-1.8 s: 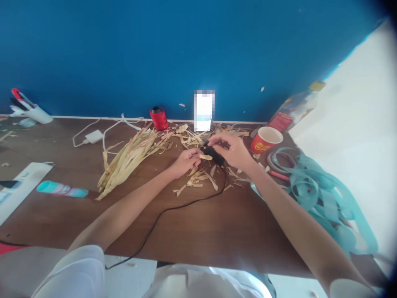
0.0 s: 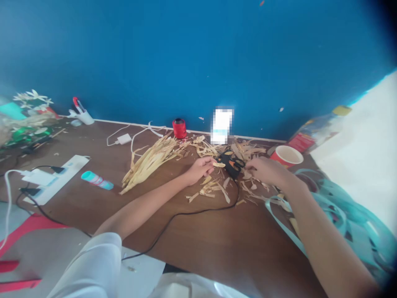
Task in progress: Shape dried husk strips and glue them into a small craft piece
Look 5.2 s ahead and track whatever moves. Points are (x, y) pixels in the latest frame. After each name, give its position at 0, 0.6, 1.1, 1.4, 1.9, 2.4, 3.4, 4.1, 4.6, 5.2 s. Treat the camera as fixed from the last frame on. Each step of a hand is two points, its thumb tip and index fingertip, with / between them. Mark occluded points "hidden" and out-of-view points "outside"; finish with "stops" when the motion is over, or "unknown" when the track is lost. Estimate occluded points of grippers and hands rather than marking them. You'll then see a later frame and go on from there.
right hand: (254, 172)/(251, 175) (257, 172)/(252, 173) (247, 161)/(243, 162) (246, 158)/(242, 160) (246, 152)/(239, 157) (236, 155)/(232, 154) (228, 160)/(228, 159) (225, 161)/(225, 156) (223, 161)/(224, 161) (221, 164)/(221, 164)

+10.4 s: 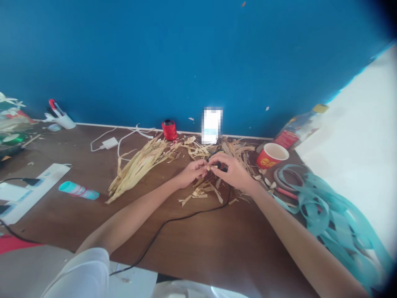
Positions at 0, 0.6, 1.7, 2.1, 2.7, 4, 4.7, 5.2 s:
right hand: (214, 167)/(210, 167) (245, 171)/(242, 169) (216, 159)/(217, 159) (215, 161)/(216, 163) (214, 162)/(216, 165) (214, 164)/(211, 164) stops

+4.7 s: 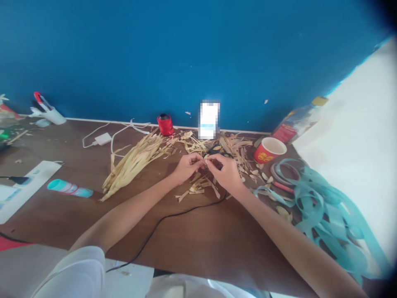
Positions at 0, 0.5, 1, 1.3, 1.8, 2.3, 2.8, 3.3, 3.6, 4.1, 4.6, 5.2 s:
right hand: (209, 162)/(206, 162) (209, 161)/(208, 161) (209, 161)/(210, 158) (208, 162)/(210, 159) (210, 163)/(208, 162) (208, 163)/(208, 162) (206, 163)/(207, 163) (210, 157)/(209, 160) (210, 158)/(208, 159) (209, 159)/(209, 156) stops

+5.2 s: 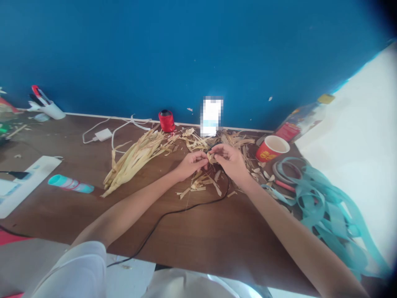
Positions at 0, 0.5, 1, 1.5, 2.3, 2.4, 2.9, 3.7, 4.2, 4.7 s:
right hand: (217, 156)/(213, 151) (213, 157)/(214, 153) (212, 159)/(213, 152) (213, 160)/(213, 153) (210, 163)/(212, 148) (210, 166)/(211, 148) (211, 163)/(211, 150) (214, 160)/(213, 149) (217, 155)/(216, 144) (214, 154)/(215, 144)

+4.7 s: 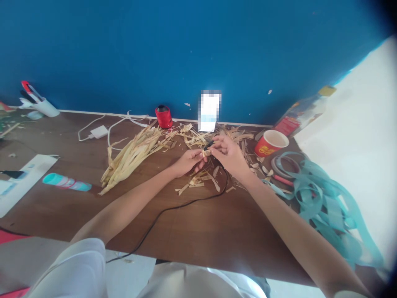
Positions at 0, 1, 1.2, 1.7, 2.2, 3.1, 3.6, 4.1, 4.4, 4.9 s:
small dried husk craft piece: (207, 153) (204, 153) (201, 150) (199, 148) (197, 149) (188, 156) stops
left hand: (206, 154)/(204, 162) (206, 155)/(201, 161) (204, 153)/(200, 157) (202, 150)/(201, 152) (201, 150)/(200, 152) (183, 156)/(185, 157) (181, 147)/(184, 145) unknown
right hand: (212, 150)/(213, 140) (216, 146)/(216, 140) (222, 144)/(222, 140) (221, 152)/(220, 152) (218, 155)/(217, 155) (254, 166)/(252, 166) (253, 168)/(249, 161) (261, 170)/(256, 165) (256, 166)/(254, 163) (251, 170)/(248, 167)

